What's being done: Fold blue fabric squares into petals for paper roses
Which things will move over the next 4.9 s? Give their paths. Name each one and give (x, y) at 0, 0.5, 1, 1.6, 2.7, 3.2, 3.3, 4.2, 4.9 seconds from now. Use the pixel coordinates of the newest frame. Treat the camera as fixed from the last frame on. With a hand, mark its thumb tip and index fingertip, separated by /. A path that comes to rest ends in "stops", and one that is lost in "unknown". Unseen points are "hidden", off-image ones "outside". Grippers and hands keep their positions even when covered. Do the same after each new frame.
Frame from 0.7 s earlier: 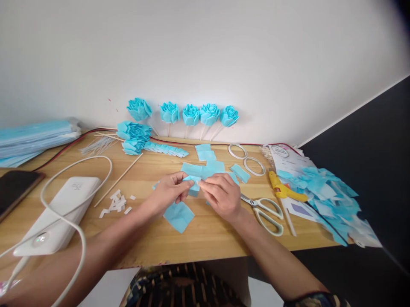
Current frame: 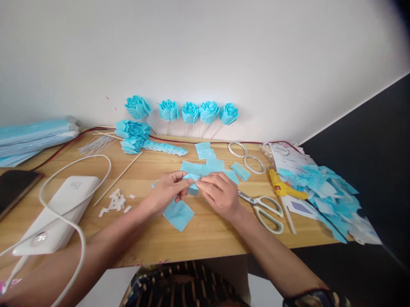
folded blue fabric petal: (192, 180) (193, 182) (197, 179) (196, 177) (197, 182) (195, 185) (195, 185) (196, 184) (198, 190)
small white tape backing strip: hidden hidden hidden hidden hidden hidden hidden (238, 192) (226, 189)
right hand: (203, 185)/(193, 185) (207, 181)/(200, 170) (201, 184)/(197, 168) (206, 177)/(200, 166) (202, 183)/(198, 168) (237, 176)/(231, 172) (249, 183)/(243, 180) (244, 192)/(241, 195) (231, 192)/(225, 191)

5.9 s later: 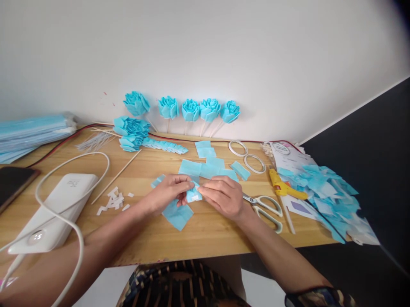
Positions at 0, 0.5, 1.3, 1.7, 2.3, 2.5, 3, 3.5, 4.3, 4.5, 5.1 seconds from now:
folded blue fabric petal: (193, 193) (193, 192) (193, 186) (192, 183) (195, 174) (196, 179) (201, 177) (200, 181) (196, 174) stops
left hand: (198, 184)/(190, 194) (198, 182)/(191, 193) (196, 182)/(190, 188) (196, 178)/(189, 186) (193, 178)/(186, 184) (195, 182)/(189, 188) (197, 181)/(193, 187) (196, 185)/(191, 190) (195, 176)/(192, 180) (194, 179)/(190, 185) (194, 179)/(188, 185)
right hand: (205, 193)/(195, 193) (203, 191)/(197, 191) (208, 178)/(200, 168) (195, 185)/(190, 167) (203, 170)/(197, 160) (198, 177)/(195, 161) (199, 177)/(197, 160) (198, 177)/(196, 161) (199, 177)/(196, 162) (198, 177)/(195, 163) (203, 171)/(196, 163)

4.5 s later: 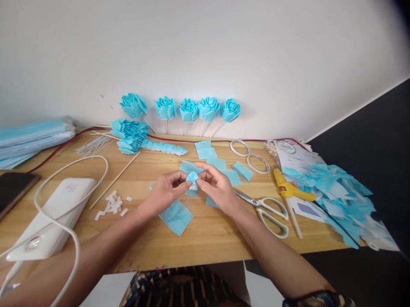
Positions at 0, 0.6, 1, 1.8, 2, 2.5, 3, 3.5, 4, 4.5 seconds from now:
right hand: (197, 180)/(193, 165) (201, 174)/(195, 165) (196, 182)/(192, 166) (194, 185)/(191, 166) (193, 185)/(190, 165) (278, 291)/outside unknown

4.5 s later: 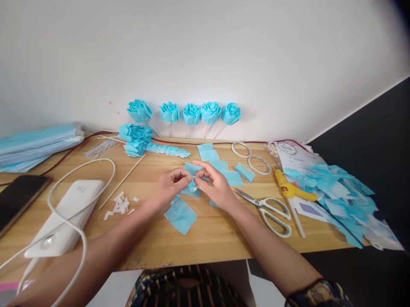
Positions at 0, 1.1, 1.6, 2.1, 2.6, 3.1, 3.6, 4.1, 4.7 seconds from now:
folded blue fabric petal: (192, 183) (194, 181) (193, 181) (193, 180) (187, 175) (210, 234) (207, 234) (196, 184) (197, 180)
small white tape backing strip: hidden hidden hidden hidden (200, 173) (133, 181) (129, 185) (135, 184) (135, 184)
left hand: (195, 177)/(190, 183) (197, 179)/(192, 183) (197, 177)/(192, 182) (197, 178)/(191, 182) (188, 170)/(183, 178) (207, 230)/(209, 235) (206, 231)/(208, 232) (195, 178)/(191, 183) (195, 175)/(192, 184)
right hand: (195, 179)/(191, 163) (197, 180)/(201, 188) (198, 180)/(200, 188) (199, 180)/(200, 188) (205, 173)/(202, 181) (140, 179)/(135, 185) (130, 179)/(125, 184) (204, 170)/(194, 159) (201, 185)/(195, 167)

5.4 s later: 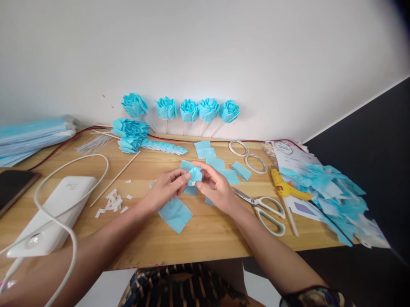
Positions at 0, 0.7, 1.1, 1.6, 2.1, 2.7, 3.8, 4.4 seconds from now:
right hand: (196, 183)/(191, 164) (195, 185)/(190, 164) (198, 182)/(193, 163) (202, 178)/(198, 161) (197, 180)/(196, 184) (197, 181)/(198, 184) (203, 175)/(200, 172) (197, 182)/(193, 164)

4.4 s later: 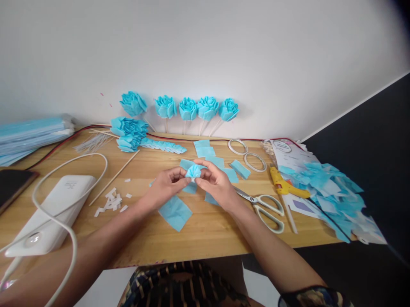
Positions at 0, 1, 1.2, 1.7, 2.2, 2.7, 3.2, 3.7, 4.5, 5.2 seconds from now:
folded blue fabric petal: (193, 171) (193, 169) (191, 168) (187, 167) (189, 167) (189, 167) (213, 171) (239, 193) (198, 176) (199, 175)
left hand: (195, 180)/(189, 183) (190, 178)/(190, 181) (189, 176)/(188, 179) (186, 174)/(184, 176) (187, 174)/(185, 174) (186, 174)/(185, 176) (184, 170)/(182, 176) (196, 187)/(191, 198) (193, 183)/(193, 183) (191, 182)/(192, 187)
right hand: (196, 180)/(193, 163) (195, 177)/(195, 159) (194, 176)/(196, 158) (191, 176)/(192, 158) (193, 176)/(197, 157) (193, 176)/(196, 159) (217, 186)/(225, 169) (245, 203)/(250, 188) (199, 184)/(203, 169) (198, 184)/(203, 168)

